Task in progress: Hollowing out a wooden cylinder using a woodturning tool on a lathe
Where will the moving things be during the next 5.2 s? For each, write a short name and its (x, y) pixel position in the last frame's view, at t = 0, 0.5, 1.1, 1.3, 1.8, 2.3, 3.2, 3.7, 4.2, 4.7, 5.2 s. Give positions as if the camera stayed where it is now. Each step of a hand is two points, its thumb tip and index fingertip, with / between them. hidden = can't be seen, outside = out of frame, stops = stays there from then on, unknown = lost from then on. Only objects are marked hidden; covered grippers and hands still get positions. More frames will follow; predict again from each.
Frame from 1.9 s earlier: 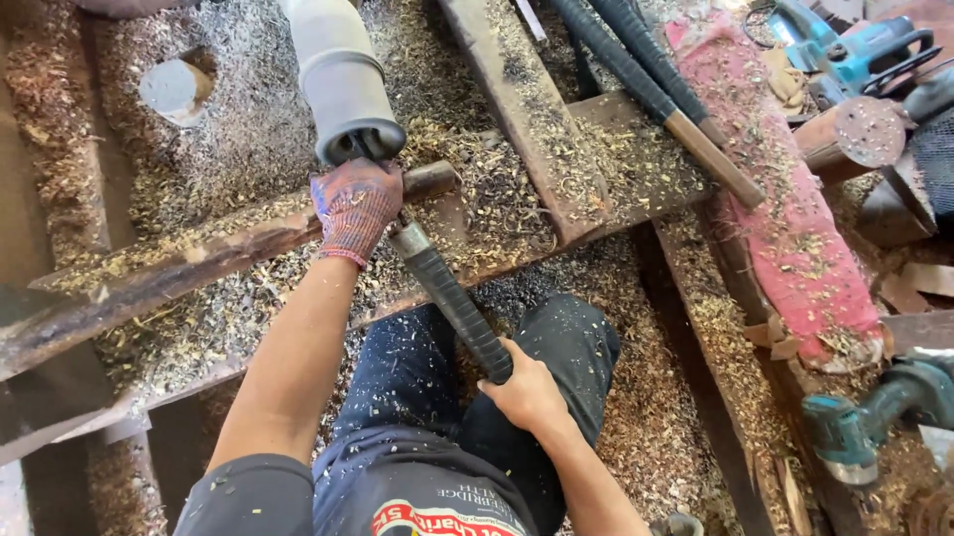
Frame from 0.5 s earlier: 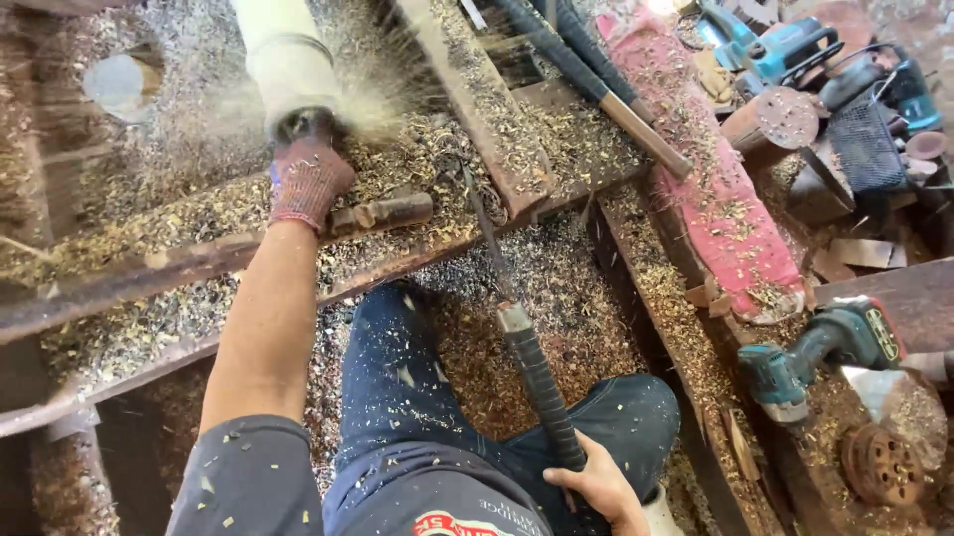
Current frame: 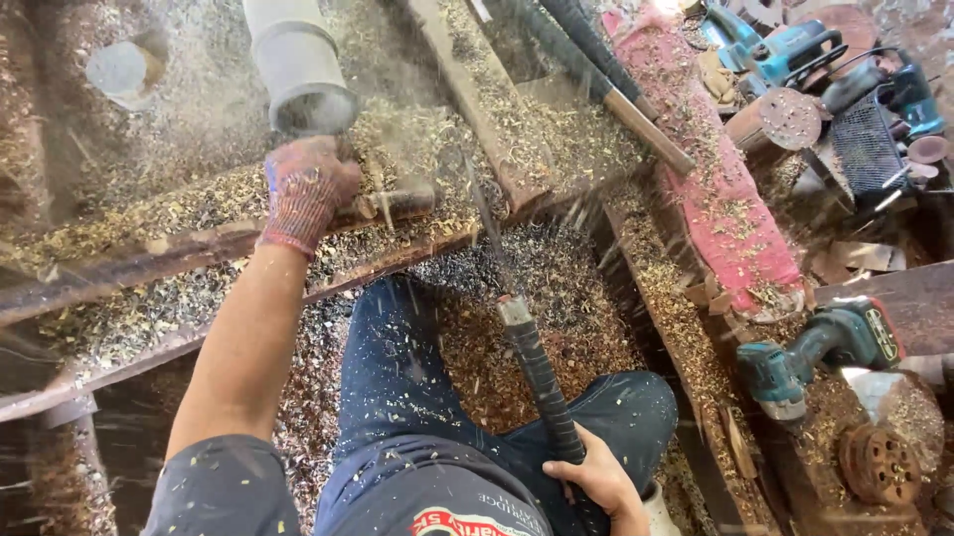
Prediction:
long turning tool with black wrapped handle: (519, 325) (520, 325) (519, 323) (518, 323) (516, 321) (513, 319) (520, 318) (526, 325) (470, 372) (427, 324) (404, 278)
long wooden tool rest bar: (209, 247) (209, 247) (209, 247) (209, 247) (209, 247) (209, 247) (209, 247) (209, 247) (209, 247) (192, 253) (180, 233)
left hand: (349, 167)/(334, 170) (381, 123)/(345, 117) (293, 112)/(260, 77) (295, 114)/(270, 114) (292, 117)/(272, 113) (288, 137)/(267, 139) (370, 136)/(349, 120) (363, 180)/(345, 178) (298, 117)/(281, 133) (402, 171)/(351, 209) (359, 145)/(350, 181)
right hand: (541, 467)/(547, 439) (539, 467)/(548, 439) (540, 462)/(550, 434) (540, 457)/(550, 429) (538, 457)/(548, 432) (536, 457)/(544, 429) (541, 452)/(548, 427) (547, 474)/(556, 456) (506, 516)/(508, 468) (484, 473)/(493, 428) (481, 437)/(482, 410)

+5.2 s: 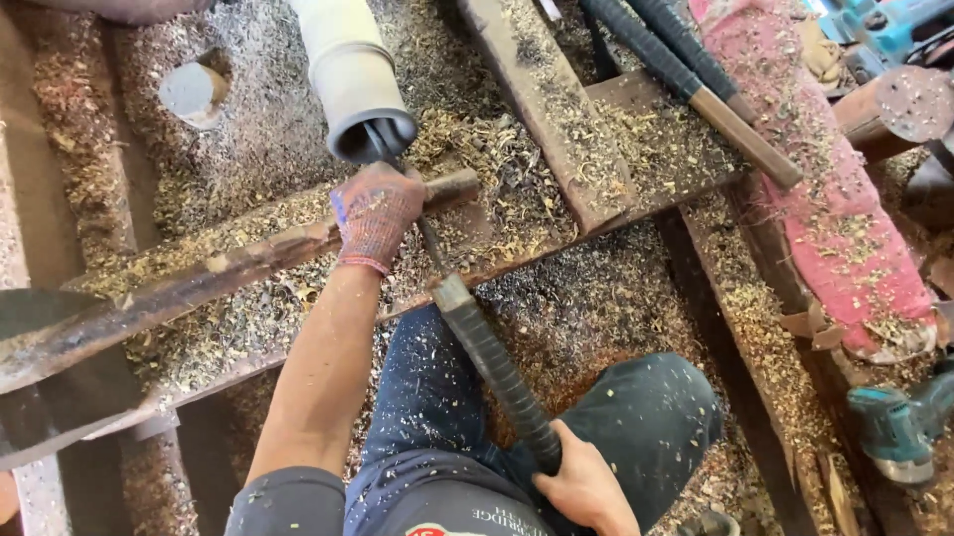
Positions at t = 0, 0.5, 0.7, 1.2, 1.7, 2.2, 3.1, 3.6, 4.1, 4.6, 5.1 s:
long turning tool with black wrapped handle: (459, 308) (453, 312) (459, 324) (464, 342) (463, 342) (459, 336) (454, 322) (453, 310) (455, 299) (450, 283) (446, 272)
left hand: (413, 169)/(404, 207) (402, 176)/(387, 197) (404, 191)/(396, 228) (406, 209)/(396, 244) (403, 212)/(396, 249) (403, 206)/(397, 242) (397, 191)/(393, 226) (394, 178)/(391, 213) (394, 170)/(390, 206) (387, 151)/(383, 184) (389, 148)/(385, 182)
right hand: (539, 478)/(539, 445) (543, 473)/(541, 454) (553, 487)/(548, 460) (566, 506)/(558, 479) (562, 508)/(556, 477) (556, 499)/(549, 468) (547, 482)/(543, 452) (546, 465)/(547, 446) (546, 449)/(542, 430) (543, 429)/(537, 410) (536, 419)/(532, 400)

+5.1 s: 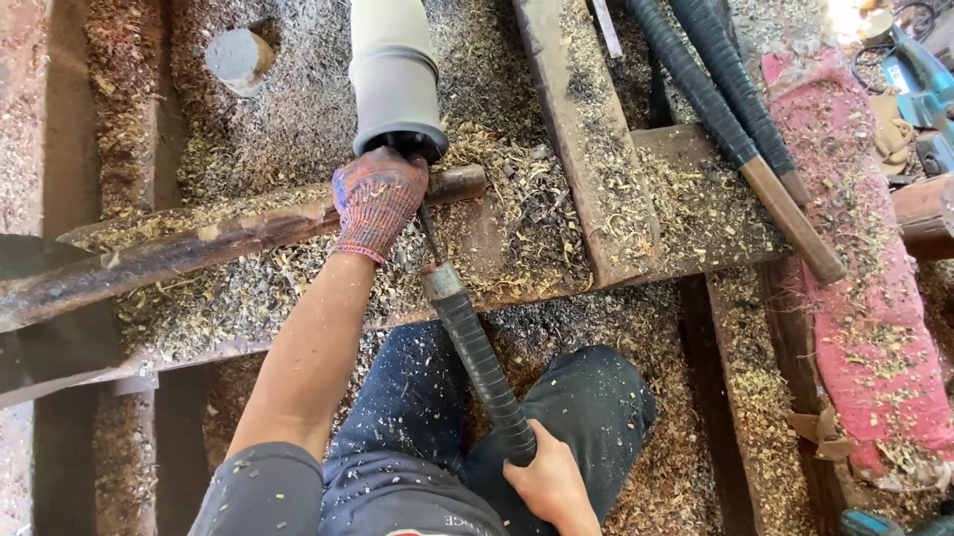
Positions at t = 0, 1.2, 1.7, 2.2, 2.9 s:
long turning tool with black wrapped handle: (449, 293) (440, 275) (436, 266) (430, 262) (422, 262)
right hand: (510, 462)/(510, 440) (497, 439)/(499, 427) (487, 433)/(493, 422) (471, 432)/(479, 421) (431, 431)/(448, 427)

